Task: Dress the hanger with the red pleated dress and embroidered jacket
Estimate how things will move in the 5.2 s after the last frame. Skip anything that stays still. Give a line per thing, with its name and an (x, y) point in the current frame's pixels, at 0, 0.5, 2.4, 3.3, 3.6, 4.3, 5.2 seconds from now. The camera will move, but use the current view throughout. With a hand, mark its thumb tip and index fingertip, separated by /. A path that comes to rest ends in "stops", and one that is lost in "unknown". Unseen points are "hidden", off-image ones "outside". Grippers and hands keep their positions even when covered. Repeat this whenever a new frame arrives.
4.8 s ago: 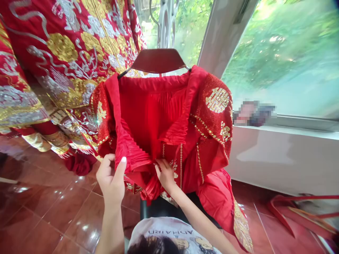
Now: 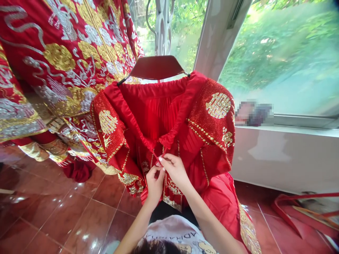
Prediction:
red pleated dress: (164, 141) (165, 143) (169, 145) (168, 156) (170, 161) (165, 157) (166, 163)
left hand: (164, 168)/(166, 172) (154, 163)/(157, 162) unknown
right hand: (158, 158)/(160, 162) (158, 162)/(160, 166) (161, 165)/(159, 170) (176, 164)/(171, 157) (219, 127)/(214, 131) (168, 122)/(167, 121) (177, 115)/(167, 111)

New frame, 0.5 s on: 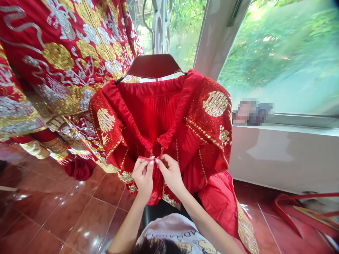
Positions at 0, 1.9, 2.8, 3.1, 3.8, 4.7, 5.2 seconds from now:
red pleated dress: (163, 141) (167, 144) (164, 154) (165, 159) (162, 155) (162, 160) (164, 160)
right hand: (156, 160)/(157, 164) (158, 163)/(157, 168) (171, 162)/(167, 154) (214, 125)/(209, 129) (165, 121)/(164, 119) (173, 114)/(164, 109) (189, 101)/(179, 94)

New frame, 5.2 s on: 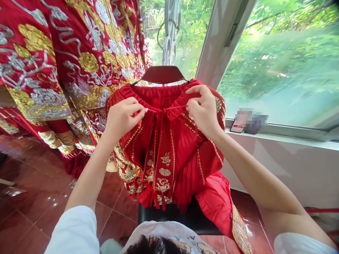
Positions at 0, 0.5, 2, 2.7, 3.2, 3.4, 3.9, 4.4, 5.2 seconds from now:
red pleated dress: (167, 150) (166, 149) (168, 149) (168, 147) (166, 146) (166, 146) (164, 144) (160, 141) (165, 145)
left hand: (147, 109)/(143, 114) (143, 100)/(144, 102) (160, 117)/(161, 117) (158, 110)/(158, 109) (158, 110)/(152, 109) (157, 113)/(148, 112) (157, 108)/(148, 110) (128, 95)/(127, 81) (124, 87)/(126, 96)
right hand: (191, 102)/(182, 96) (178, 120)/(183, 112) (167, 115)/(161, 92) (174, 112)/(169, 111) (172, 107)/(174, 108) (175, 109)/(180, 109) (181, 106)/(185, 106) (199, 93)/(199, 78) (212, 80)/(199, 88)

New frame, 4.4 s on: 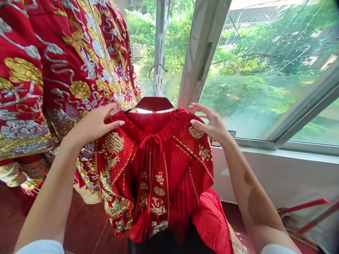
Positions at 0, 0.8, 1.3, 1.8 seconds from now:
red pleated dress: (158, 169) (163, 172) (168, 169) (164, 169)
left hand: (124, 124)/(122, 110) (119, 114)/(119, 121) (119, 103)/(114, 119) unknown
right hand: (189, 122)/(188, 110) (199, 112)/(188, 117) (190, 105)/(183, 106) (185, 108)/(184, 119)

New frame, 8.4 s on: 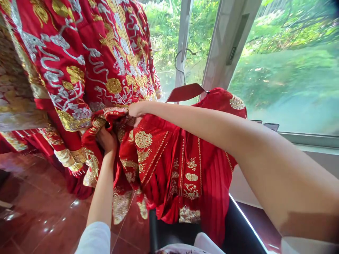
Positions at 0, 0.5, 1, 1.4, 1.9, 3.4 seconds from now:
red gold-embroidered jacket: (109, 152) (116, 144) (145, 157) (143, 151) (150, 156) (150, 151)
dark wooden hanger: (186, 92) (186, 92) (186, 92) (186, 92) (184, 98) (203, 87)
left hand: (112, 132)/(106, 127) (112, 134)/(106, 126) (158, 139)/(158, 137) (162, 133)/(162, 133) (163, 109)/(156, 98) (181, 102)/(196, 91)

